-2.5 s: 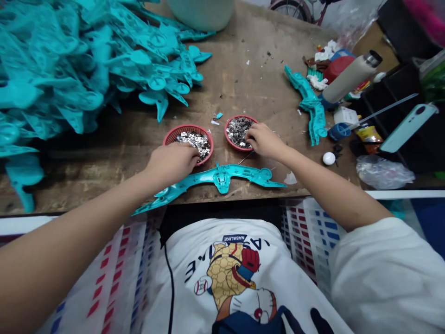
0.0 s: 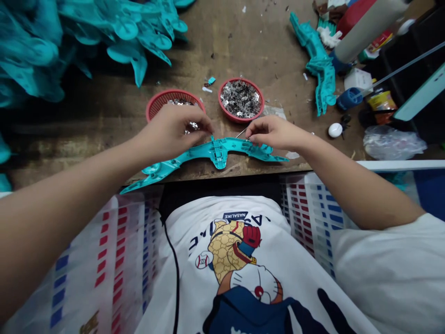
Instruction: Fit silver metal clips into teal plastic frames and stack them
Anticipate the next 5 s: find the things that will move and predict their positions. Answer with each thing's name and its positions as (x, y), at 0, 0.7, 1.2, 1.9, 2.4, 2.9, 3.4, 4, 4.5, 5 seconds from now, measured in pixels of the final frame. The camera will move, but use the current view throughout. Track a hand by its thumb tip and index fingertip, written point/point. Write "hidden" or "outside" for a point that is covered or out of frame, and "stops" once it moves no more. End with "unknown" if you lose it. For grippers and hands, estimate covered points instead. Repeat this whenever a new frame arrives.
left hand: (209, 134)/(212, 137) (218, 141)/(214, 143) (236, 143)/(223, 142) (227, 143)/(221, 139) (227, 142)/(221, 138) (232, 141)/(218, 135) (242, 150)/(219, 134) (223, 178)/(229, 163) (220, 169)/(229, 167) (219, 170)/(228, 167)
right hand: (246, 143)/(246, 140) (241, 136)/(239, 129) (235, 137)/(227, 136) (243, 147)/(246, 146) (246, 144)/(244, 146) (243, 147)/(244, 148) (226, 148)/(218, 145) (241, 140)/(239, 143) (236, 149)/(236, 151) (239, 148)/(235, 150)

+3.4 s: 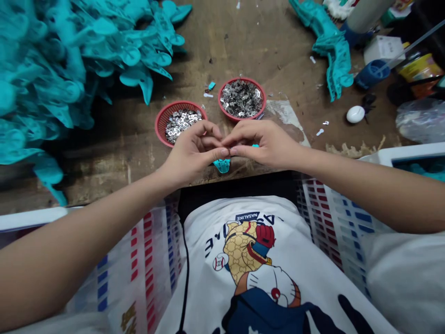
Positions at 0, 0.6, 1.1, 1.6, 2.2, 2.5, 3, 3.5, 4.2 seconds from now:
teal plastic frame: (222, 160) (225, 150) (223, 150) (222, 149) (222, 149) (220, 153) stops
thin metal pick tool: (259, 116) (259, 116) (259, 116) (259, 116) (259, 116) (246, 132) hidden hidden (246, 128)
left hand: (240, 153)/(218, 139) (231, 180)/(237, 165) (227, 172)/(237, 168) (227, 173)/(236, 168) (227, 172)/(233, 168) (227, 171)/(231, 162) (225, 167)/(229, 146) (222, 167)/(233, 148) (222, 167)/(233, 151)
right hand: (226, 152)/(219, 150) (245, 141)/(244, 144) (242, 150)/(241, 152) (244, 149)/(241, 151) (242, 146)/(240, 148) (255, 131)/(252, 131) (243, 147)/(245, 147) (248, 153)/(249, 157) (241, 139)/(237, 137)

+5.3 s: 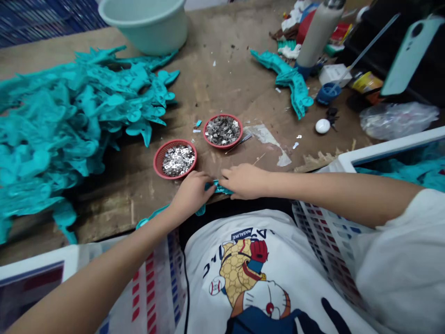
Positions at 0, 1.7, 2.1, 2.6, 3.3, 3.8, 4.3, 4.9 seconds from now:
teal plastic frame: (212, 188) (275, 59) (283, 67) (290, 74) (284, 71) stops
teal plastic frame: hidden hidden hidden hidden hidden (133, 105) (224, 184) (218, 176)
left hand: (214, 184)/(213, 189) (122, 155)/(131, 147) (185, 175)/(198, 170) (186, 171)/(200, 165) (76, 124)/(62, 116) (163, 199)/(177, 165) (203, 201)/(223, 180) (205, 182)/(217, 171)
right hand: (231, 197)/(223, 184) (299, 84)/(299, 61) unknown

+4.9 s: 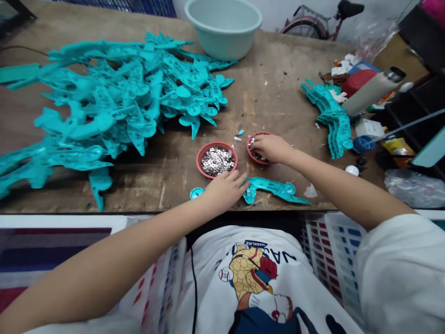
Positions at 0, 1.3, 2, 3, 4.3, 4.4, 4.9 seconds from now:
left hand: (238, 189)/(248, 181) (224, 160)/(223, 160) (244, 192)/(239, 194) (247, 191)/(245, 192) (251, 204)/(259, 197) stops
right hand: (254, 149)/(250, 151) (266, 180)/(262, 180) (266, 184)/(269, 183) (267, 182)/(266, 184) (267, 181)/(259, 182) (267, 185)/(259, 186) (269, 188)/(262, 189)

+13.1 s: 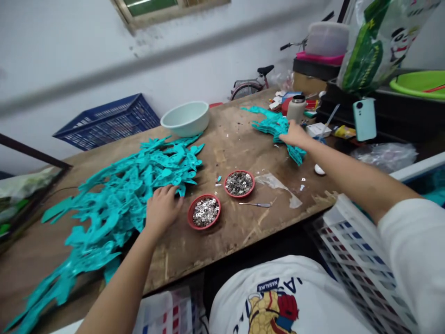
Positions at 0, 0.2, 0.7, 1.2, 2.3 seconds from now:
teal plastic frame: hidden (265, 139) (265, 148) (262, 146) (258, 158)
left hand: (182, 197)/(183, 190) (173, 198)/(171, 191) (162, 184)/(153, 174) (185, 168)/(178, 165) (256, 251)/(258, 242)

